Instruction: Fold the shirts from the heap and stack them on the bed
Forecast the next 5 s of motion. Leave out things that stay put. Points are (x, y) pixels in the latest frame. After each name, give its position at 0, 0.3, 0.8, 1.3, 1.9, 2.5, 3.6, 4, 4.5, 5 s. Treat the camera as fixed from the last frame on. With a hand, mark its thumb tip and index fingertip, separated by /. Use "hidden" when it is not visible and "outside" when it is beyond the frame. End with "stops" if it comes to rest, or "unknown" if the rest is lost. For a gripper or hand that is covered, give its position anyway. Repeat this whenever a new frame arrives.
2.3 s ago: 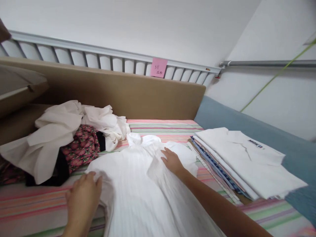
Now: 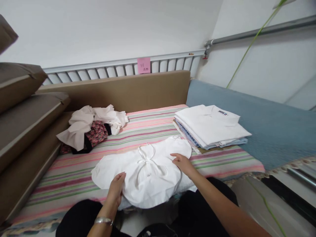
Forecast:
white blouse with ties: (146, 174) (146, 174) (149, 177) (146, 177) (146, 157) (143, 153) (140, 159) (140, 159) (144, 155) (142, 151)
left hand: (126, 172)/(126, 173) (136, 186)/(142, 179) (142, 182)/(136, 178) (128, 168)/(131, 171) (122, 128)/(128, 124) (126, 147)/(127, 142) (106, 144)/(105, 145) (103, 147)/(101, 145) (142, 147)/(141, 139) (145, 155)/(141, 145)
right hand: (174, 161)/(170, 156) (173, 176)/(167, 174) (169, 176)/(168, 169) (170, 167)/(166, 167) (155, 124)/(151, 126) (152, 141)/(150, 136) (137, 147)/(137, 141) (143, 144)/(143, 139) (145, 137)/(143, 136) (133, 129)/(134, 127)

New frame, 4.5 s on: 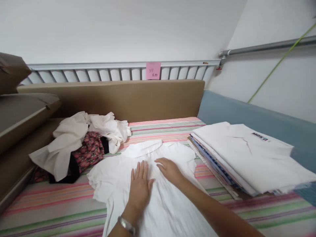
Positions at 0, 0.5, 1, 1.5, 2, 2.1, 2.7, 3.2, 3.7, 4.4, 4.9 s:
white blouse with ties: (154, 194) (150, 185) (151, 190) (159, 187) (161, 191) (161, 191) (161, 189) (160, 190) (154, 190) (151, 188) (152, 187)
left hand: (151, 179)/(150, 165) (156, 193)/(151, 176) (158, 180)/(150, 164) (156, 180)/(154, 172) (158, 181)/(154, 179) (158, 180)/(154, 176) (159, 180)/(155, 171) (159, 181)/(157, 173) (140, 168)/(144, 167) (116, 158)/(119, 152) (109, 156)/(110, 158)
right hand: (156, 163)/(152, 160) (138, 148)/(138, 144) (137, 146)/(138, 145) (147, 178)/(153, 182) (150, 159)/(148, 158) (151, 157)/(151, 157) (140, 159)/(140, 158) (144, 153)/(142, 153) (144, 158)/(147, 157) (151, 151)/(148, 149) (169, 160)/(159, 148)

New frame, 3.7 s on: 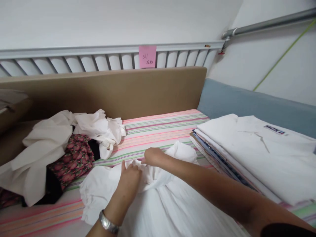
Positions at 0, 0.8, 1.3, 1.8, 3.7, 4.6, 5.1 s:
white blouse with ties: (156, 204) (152, 200) (153, 200) (160, 199) (153, 187) (145, 193) (152, 223)
left hand: (138, 177)/(142, 174) (108, 165)/(112, 157) (100, 164)/(101, 166) (162, 157)/(157, 165) (120, 160)/(120, 155) (115, 171)/(112, 161) (82, 218)/(73, 205)
right hand: (142, 164)/(145, 161) (150, 153)/(146, 151) (171, 165)/(159, 150) (169, 161)/(162, 152) (154, 145)/(151, 143) (134, 164)/(132, 152) (157, 179)/(153, 165)

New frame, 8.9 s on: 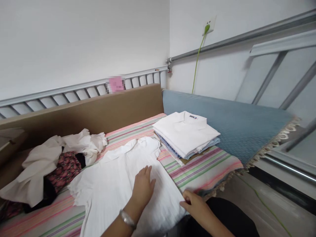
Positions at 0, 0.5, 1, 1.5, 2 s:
white blouse with ties: (126, 188) (125, 181) (127, 194) (126, 202) (118, 195)
left hand: (152, 180)/(151, 168) (159, 148)/(156, 146) (128, 147)/(126, 149) (122, 158)/(122, 160) (135, 213)/(141, 199)

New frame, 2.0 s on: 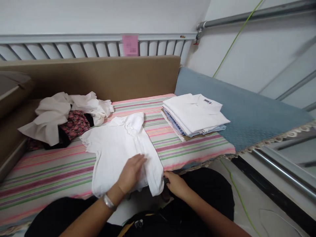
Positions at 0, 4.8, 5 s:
white blouse with ties: (123, 151) (125, 172) (132, 152)
left hand: (139, 164)/(145, 156) (90, 184)/(101, 175) (103, 137)/(107, 137)
right hand: (169, 183)/(162, 176) (162, 161)/(153, 157) (145, 120)/(142, 123)

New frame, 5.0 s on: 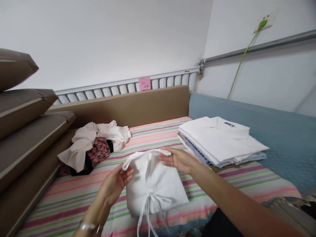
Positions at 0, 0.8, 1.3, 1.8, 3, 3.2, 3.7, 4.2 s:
white blouse with ties: (154, 183) (151, 175) (161, 159) (152, 184) (154, 191) (156, 187) stops
left hand: (126, 164)/(129, 164) (158, 200)/(161, 182) (159, 144)/(162, 142) (129, 179)/(129, 178) (139, 163)/(139, 161) (139, 161)/(138, 164) (145, 159)/(145, 158) (149, 160)/(148, 160)
right hand: (165, 147)/(161, 150) (165, 166)/(162, 162) (186, 176)/(180, 174) (181, 179)/(176, 173) (163, 158)/(160, 153) (165, 156)/(161, 151) (167, 158)/(162, 153) (162, 157)/(159, 152)

